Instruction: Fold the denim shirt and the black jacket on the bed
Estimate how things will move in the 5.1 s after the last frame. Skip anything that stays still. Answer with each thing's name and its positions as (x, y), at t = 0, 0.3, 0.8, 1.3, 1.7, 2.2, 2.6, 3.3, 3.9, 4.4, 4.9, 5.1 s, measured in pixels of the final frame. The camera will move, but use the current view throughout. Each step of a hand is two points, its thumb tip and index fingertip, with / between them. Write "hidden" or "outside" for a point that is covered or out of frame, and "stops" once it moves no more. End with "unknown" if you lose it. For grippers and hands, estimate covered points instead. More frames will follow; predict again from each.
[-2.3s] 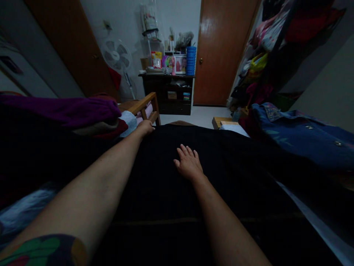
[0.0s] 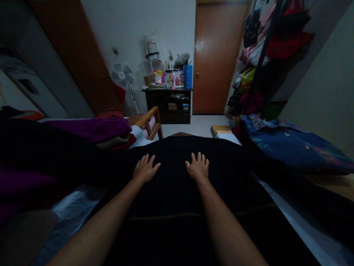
black jacket: (181, 194) (182, 193) (179, 194) (180, 201) (180, 203) (180, 209) (178, 215) (179, 218) (180, 221) (176, 234) (180, 216) (178, 221)
left hand: (160, 163)/(154, 156) (174, 175)/(170, 166) (169, 192)/(164, 178) (175, 217)/(175, 198) (157, 233)/(154, 208) (136, 246)/(126, 219) outside/(176, 246) outside/(159, 255) outside/(158, 256) unknown
right hand: (187, 162)/(193, 154) (187, 164)/(193, 155) (193, 178)/(198, 167) (177, 213)/(179, 193) (193, 216)/(199, 196) (215, 225)/(221, 205) outside/(194, 229) outside/(188, 228) outside outside outside/(166, 244) outside

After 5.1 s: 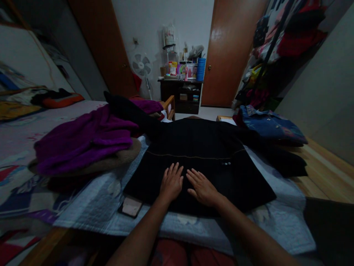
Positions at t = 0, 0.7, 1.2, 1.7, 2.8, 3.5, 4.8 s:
left hand: (182, 177)/(183, 167) (179, 177)/(182, 169) (191, 181)/(193, 170) (184, 190)/(176, 174) (203, 196)/(203, 180) (189, 179)/(190, 173) (186, 183)/(191, 171)
right hand: (188, 191)/(186, 175) (185, 189)/(184, 173) (203, 185)/(196, 187) (204, 181)/(202, 172) stops

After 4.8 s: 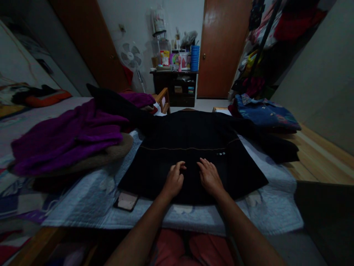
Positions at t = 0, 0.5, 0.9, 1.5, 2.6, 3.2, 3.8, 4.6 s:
left hand: (181, 175)/(185, 163) (180, 175)/(186, 162) (184, 172)/(187, 168) (172, 164)/(174, 166) (170, 169)/(171, 167) (171, 169)/(172, 167) (190, 185)/(192, 171) (176, 140)/(179, 135)

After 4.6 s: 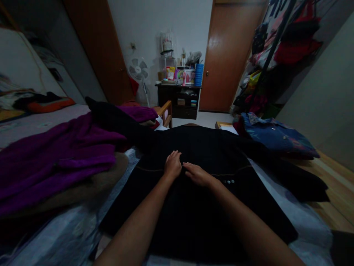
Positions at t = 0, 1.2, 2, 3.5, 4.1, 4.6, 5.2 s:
left hand: (178, 161)/(181, 155) (185, 151)/(181, 146) (185, 152)/(180, 146) unknown
right hand: (186, 174)/(181, 166) (190, 147)/(190, 141) (194, 137)/(197, 134) (209, 129)/(210, 130) (210, 129)/(210, 128) (207, 127)/(209, 127) (218, 131)/(220, 128)

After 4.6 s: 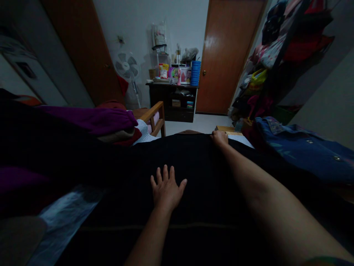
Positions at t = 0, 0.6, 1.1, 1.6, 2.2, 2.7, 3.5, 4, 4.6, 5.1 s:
right hand: (210, 136)/(212, 136) (226, 142)/(227, 137) (207, 151)/(215, 147) (206, 155)/(213, 149) (187, 167)/(190, 156) stops

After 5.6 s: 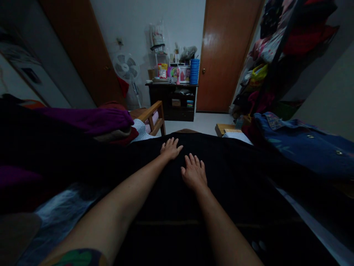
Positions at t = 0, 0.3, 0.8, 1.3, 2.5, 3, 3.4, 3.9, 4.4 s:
left hand: (182, 146)/(177, 140) (181, 145)/(179, 139) (181, 144)/(180, 139) (180, 161)/(180, 152) (160, 156)/(160, 152) (163, 151)/(156, 147) (151, 146)/(150, 141) (148, 143)/(147, 141) (164, 159)/(157, 151)

